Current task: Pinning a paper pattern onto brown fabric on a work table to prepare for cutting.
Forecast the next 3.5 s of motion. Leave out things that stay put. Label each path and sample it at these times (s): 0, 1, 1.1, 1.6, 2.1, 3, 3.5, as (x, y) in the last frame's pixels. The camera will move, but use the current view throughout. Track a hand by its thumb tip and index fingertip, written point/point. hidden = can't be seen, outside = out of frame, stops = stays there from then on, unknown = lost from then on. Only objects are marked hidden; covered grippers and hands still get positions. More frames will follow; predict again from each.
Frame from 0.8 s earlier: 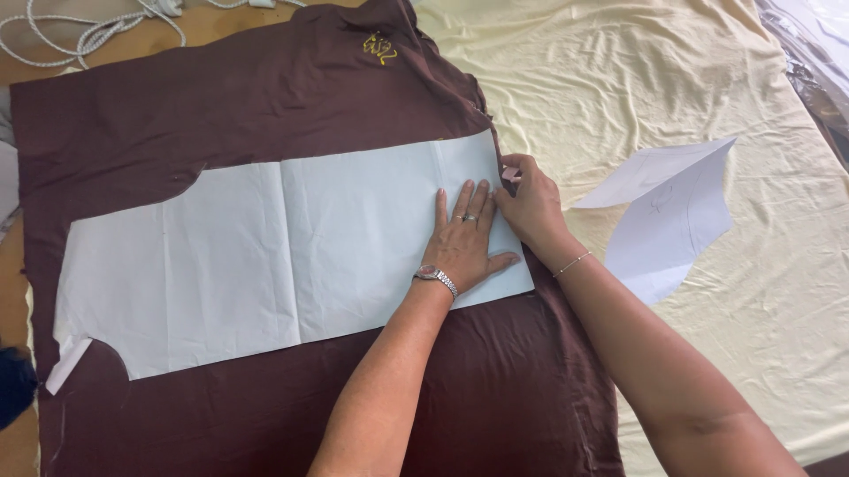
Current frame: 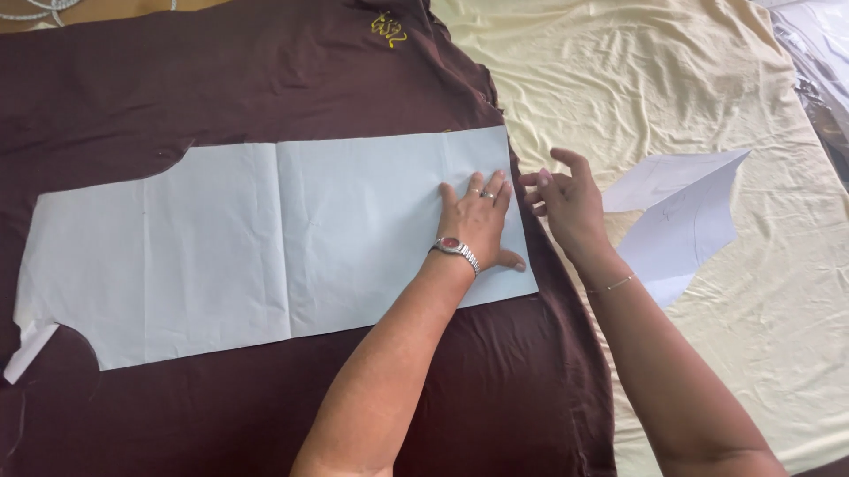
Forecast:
small pink tailor's chalk: (544, 178) (537, 264) (535, 254) (528, 204) (517, 142) (578, 233) (598, 344)
left hand: (525, 264)/(512, 187) (531, 288)/(508, 178) (525, 284)/(508, 180) (527, 287)/(508, 181) (531, 286)/(508, 182) (515, 306)/(497, 245) (435, 255)/(434, 256)
right hand: (544, 173)/(548, 158) (537, 265)/(539, 260) (539, 261)/(539, 248) (529, 208)/(526, 196) (520, 148)/(516, 139) (582, 227)/(580, 229) (603, 340)/(580, 338)

